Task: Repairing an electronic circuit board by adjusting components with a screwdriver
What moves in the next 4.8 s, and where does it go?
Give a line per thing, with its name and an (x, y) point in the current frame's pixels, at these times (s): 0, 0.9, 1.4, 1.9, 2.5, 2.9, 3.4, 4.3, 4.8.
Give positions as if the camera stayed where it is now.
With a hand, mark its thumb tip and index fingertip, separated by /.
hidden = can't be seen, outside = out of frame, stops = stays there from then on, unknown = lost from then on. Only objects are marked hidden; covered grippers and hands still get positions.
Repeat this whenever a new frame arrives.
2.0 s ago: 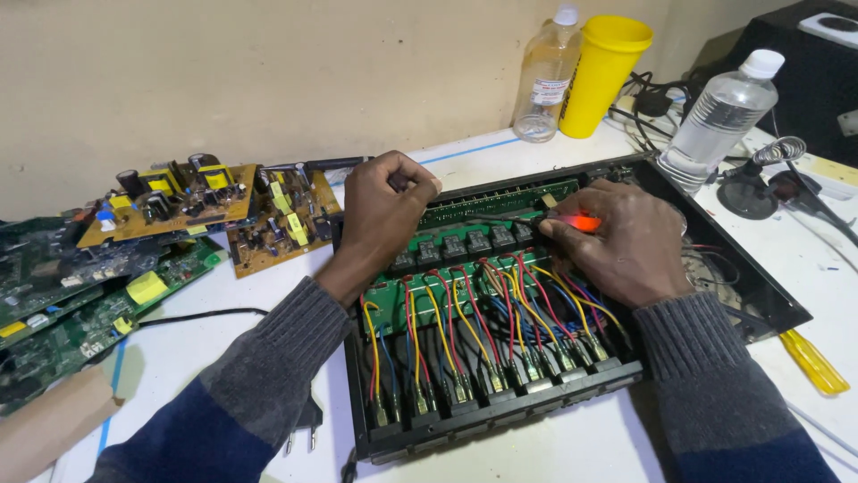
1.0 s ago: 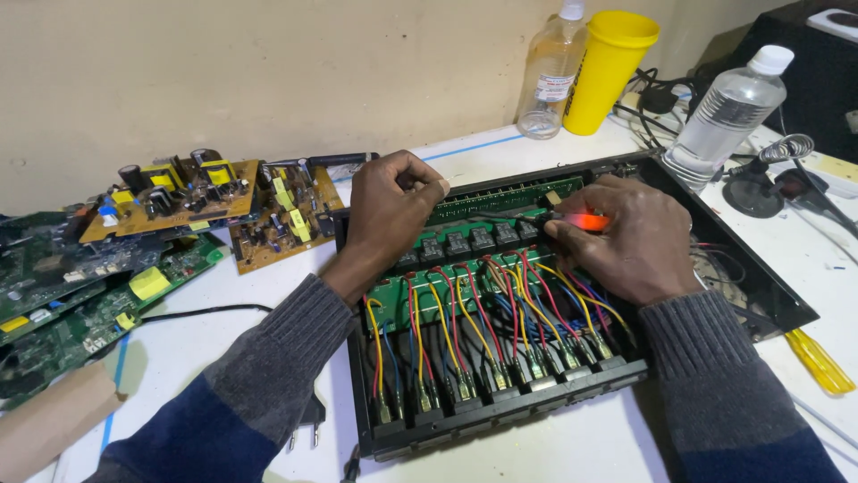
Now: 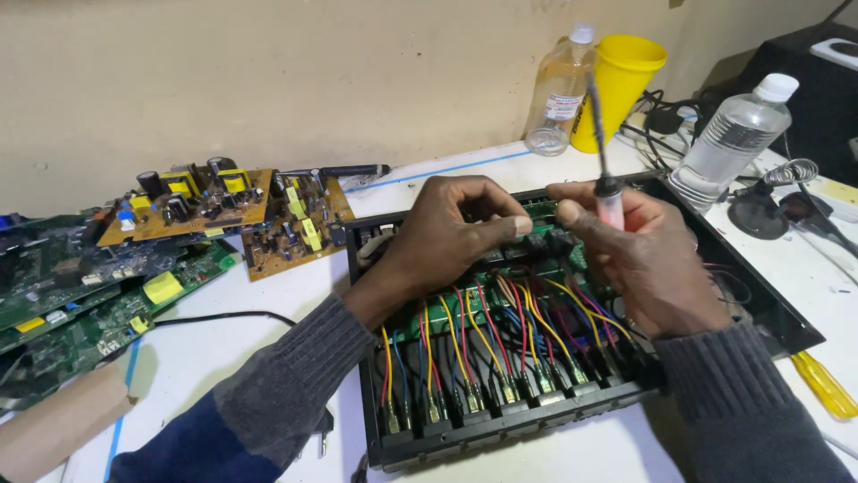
soldering iron with glowing red handle: (610, 207) (615, 228) (599, 233) stops
left hand: (531, 224)/(523, 227) (467, 224)/(458, 229) (470, 227)/(459, 235) stops
right hand: (561, 211)/(551, 196) (584, 229)/(594, 231) (572, 234)/(586, 233) stops

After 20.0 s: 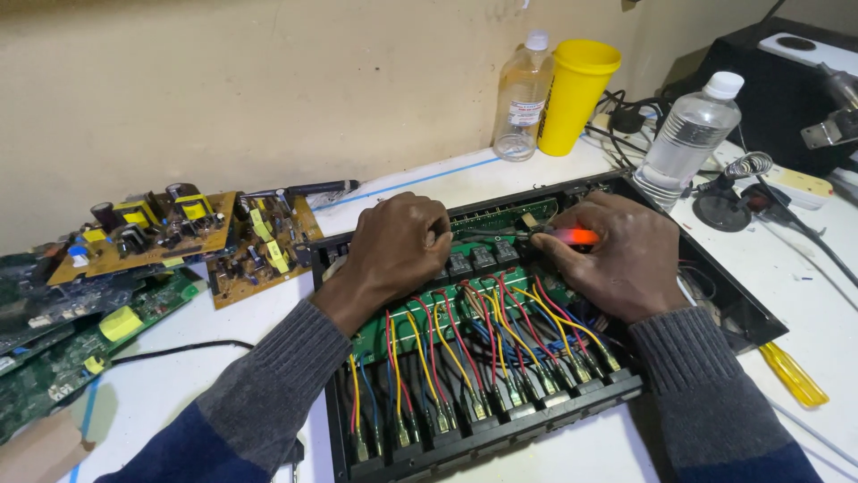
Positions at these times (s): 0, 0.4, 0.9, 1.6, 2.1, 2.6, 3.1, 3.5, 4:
left hand: (446, 242)/(443, 243) (442, 241)/(441, 244) (443, 239)/(440, 243) (447, 239)/(441, 242) (446, 239)/(442, 239) (446, 239)/(443, 240) (441, 222)/(445, 228) (441, 229)/(447, 233) (442, 231)/(448, 235)

